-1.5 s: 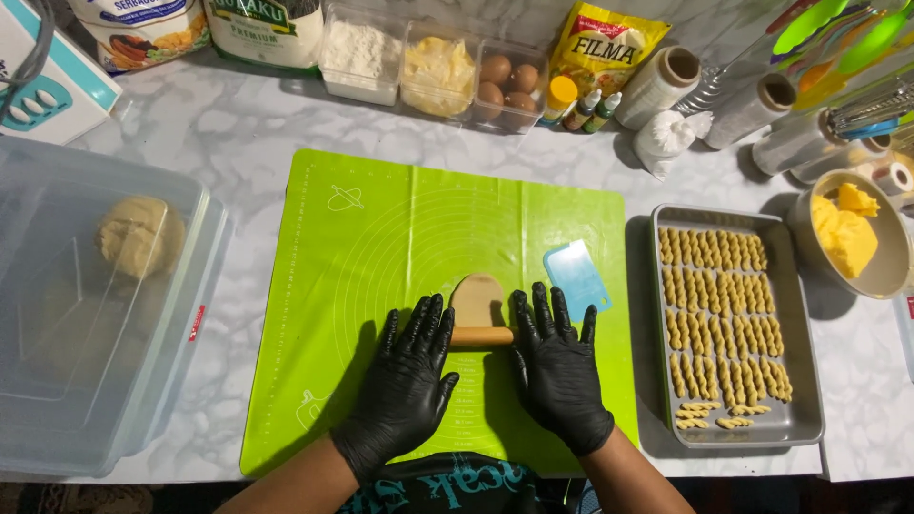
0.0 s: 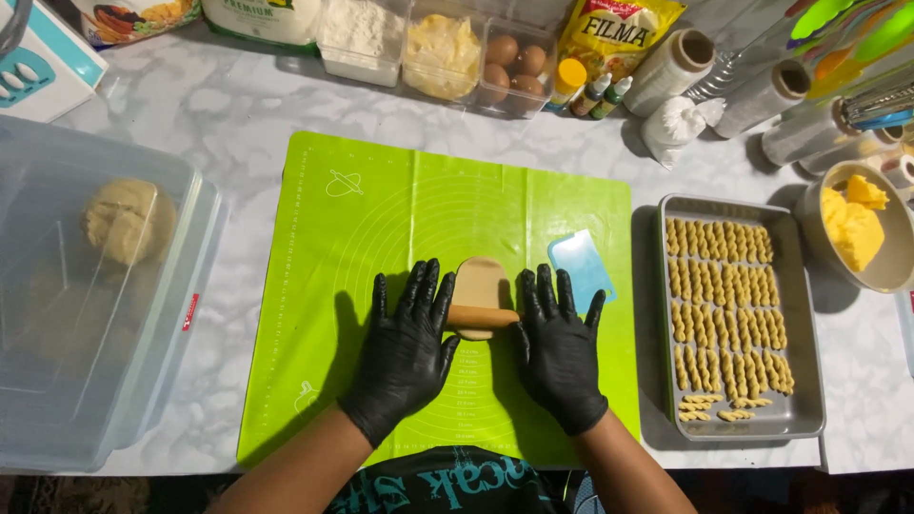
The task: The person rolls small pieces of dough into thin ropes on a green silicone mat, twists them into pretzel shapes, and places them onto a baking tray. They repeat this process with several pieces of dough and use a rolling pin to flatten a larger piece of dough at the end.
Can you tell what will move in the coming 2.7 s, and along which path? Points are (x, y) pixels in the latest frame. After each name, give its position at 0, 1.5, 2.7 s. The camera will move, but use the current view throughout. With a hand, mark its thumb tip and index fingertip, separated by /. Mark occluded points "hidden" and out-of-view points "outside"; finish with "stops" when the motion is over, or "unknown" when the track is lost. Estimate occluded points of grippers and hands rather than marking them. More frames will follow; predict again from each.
wooden rolling pin: (483, 317) (485, 260) (484, 342)
left hand: (455, 339)/(453, 275) (457, 216)/(438, 161) (457, 395)/(450, 331)
right hand: (517, 326)/(522, 274) (513, 216)/(529, 168) (508, 382)/(523, 323)

